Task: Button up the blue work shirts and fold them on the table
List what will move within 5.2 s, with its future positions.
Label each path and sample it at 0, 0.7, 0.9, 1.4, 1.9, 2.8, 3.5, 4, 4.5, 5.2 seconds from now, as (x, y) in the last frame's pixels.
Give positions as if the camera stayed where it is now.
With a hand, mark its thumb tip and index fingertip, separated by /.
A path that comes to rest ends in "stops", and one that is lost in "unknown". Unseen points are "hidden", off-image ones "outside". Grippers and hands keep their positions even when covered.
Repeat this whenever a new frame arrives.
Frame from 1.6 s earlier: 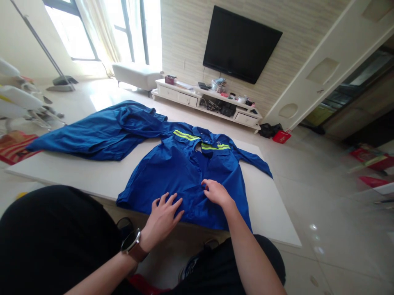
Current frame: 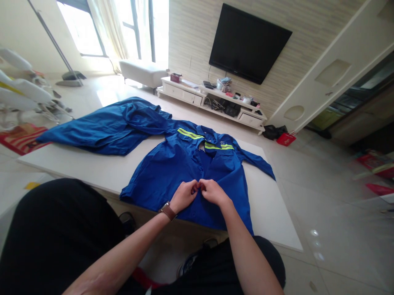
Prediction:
left hand: (195, 192)/(198, 191) (195, 192)/(198, 192) (194, 192)/(198, 192) (197, 191)/(198, 192) (195, 192)/(198, 192) (196, 190)/(197, 194) (196, 192)/(200, 190) (196, 191)/(198, 193) (195, 191)/(198, 183) (193, 192)/(196, 188)
right hand: (204, 191)/(198, 190) (203, 191)/(198, 190) (203, 191)/(198, 190) (202, 190)/(197, 189) (203, 191)/(198, 190) (201, 191)/(197, 189) (203, 189)/(199, 184) (203, 188)/(203, 182) (207, 187)/(205, 184) (207, 183)/(204, 183)

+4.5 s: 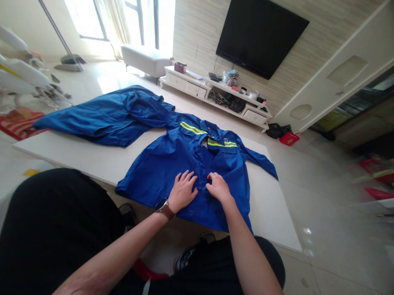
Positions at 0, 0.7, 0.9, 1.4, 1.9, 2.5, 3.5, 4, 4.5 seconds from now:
blue work shirt with yellow reflective stripes: (202, 163) (201, 170) (201, 170) (201, 171) (200, 172) (199, 172) (199, 172) (200, 173) (197, 178)
left hand: (197, 187)/(201, 179) (195, 188)/(198, 184) (200, 180)/(200, 177) (198, 181)/(201, 181) (195, 182)/(201, 178) (197, 180)/(200, 176) (197, 179)/(201, 176) (198, 179)/(200, 174) (196, 191)/(201, 182)
right hand: (209, 184)/(207, 180) (210, 180)/(206, 180) (210, 179)/(207, 179) (207, 180)/(203, 180) (204, 181)/(200, 175) (203, 180)/(198, 176) (204, 177)/(202, 170) (207, 177)/(206, 172) (216, 175)/(214, 171)

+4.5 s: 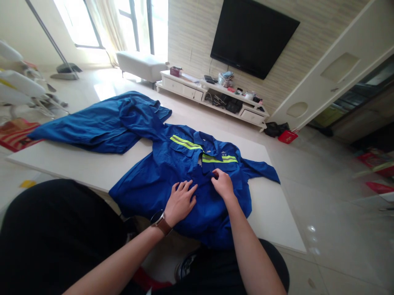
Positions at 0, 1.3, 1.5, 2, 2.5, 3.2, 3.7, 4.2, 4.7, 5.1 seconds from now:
left hand: (195, 195)/(200, 186) (196, 175)/(198, 175) (196, 175)/(198, 176) (198, 177)/(202, 174) (197, 176)/(199, 177) stops
right hand: (215, 177)/(213, 173) (216, 180)/(216, 182) (215, 184)/(207, 175) (213, 174)/(216, 162) (213, 180)/(210, 171) (207, 175)/(203, 175) (207, 179)/(207, 174) (206, 181)/(199, 177) (206, 179)/(202, 177) (203, 182)/(198, 180)

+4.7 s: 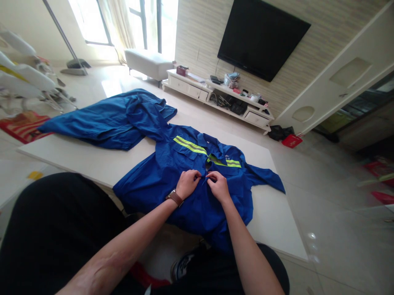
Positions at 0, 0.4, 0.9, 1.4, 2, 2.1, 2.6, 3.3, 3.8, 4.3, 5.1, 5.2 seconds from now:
blue work shirt with yellow reflective stripes: (200, 187) (200, 188) (200, 188) (199, 191) (199, 191) (199, 191) (199, 192) (196, 198) stops
left hand: (199, 178)/(201, 178) (198, 178)/(201, 178) (196, 179)/(201, 177) (196, 183)/(201, 180) (197, 183)/(200, 180) (198, 183)/(200, 180) (200, 183)/(201, 179) (196, 201)/(200, 188) (203, 174)/(204, 172) (205, 171)/(204, 173) (202, 176)/(204, 176) (203, 176)/(204, 176)
right hand: (208, 180)/(205, 178) (205, 183)/(201, 180) (205, 185)/(199, 184) (202, 184)/(200, 182) (202, 183)/(203, 179) (202, 183)/(205, 178) (206, 181)/(207, 180) (211, 176)/(209, 165) (226, 168)/(221, 167) (235, 165)/(230, 163) (213, 179)/(211, 165) (215, 177)/(214, 161)

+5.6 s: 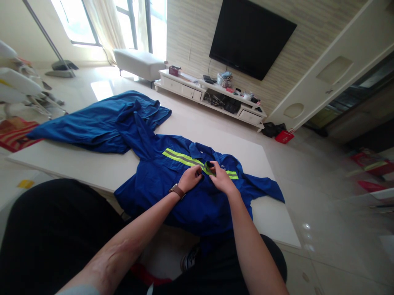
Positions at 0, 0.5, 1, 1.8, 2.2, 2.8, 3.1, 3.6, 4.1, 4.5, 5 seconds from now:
right hand: (211, 175)/(209, 162) (209, 178)/(202, 176) (208, 177)/(204, 168) (208, 176)/(205, 173) (207, 177)/(202, 171) (205, 174)/(204, 173) stops

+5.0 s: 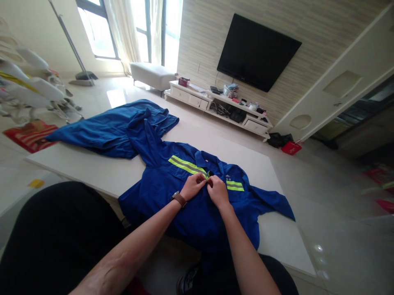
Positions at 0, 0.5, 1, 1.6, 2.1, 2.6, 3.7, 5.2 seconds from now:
blue work shirt with yellow reflective stripes: (198, 207) (198, 207) (199, 207) (195, 207) (189, 200) (194, 198) (199, 194) (203, 179)
left hand: (207, 181)/(205, 183) (206, 180)/(204, 178) (205, 184)/(204, 178) (205, 183)/(208, 174) (187, 154)/(191, 149) (198, 148)/(198, 146) (194, 157)/(200, 153) (168, 183)/(179, 175)
right hand: (210, 184)/(207, 185) (209, 181)/(207, 183) (210, 181)/(209, 184) (224, 184)/(225, 178) (228, 178)/(227, 172) (226, 166)/(228, 165) (225, 175)/(222, 166) (299, 180)/(300, 179)

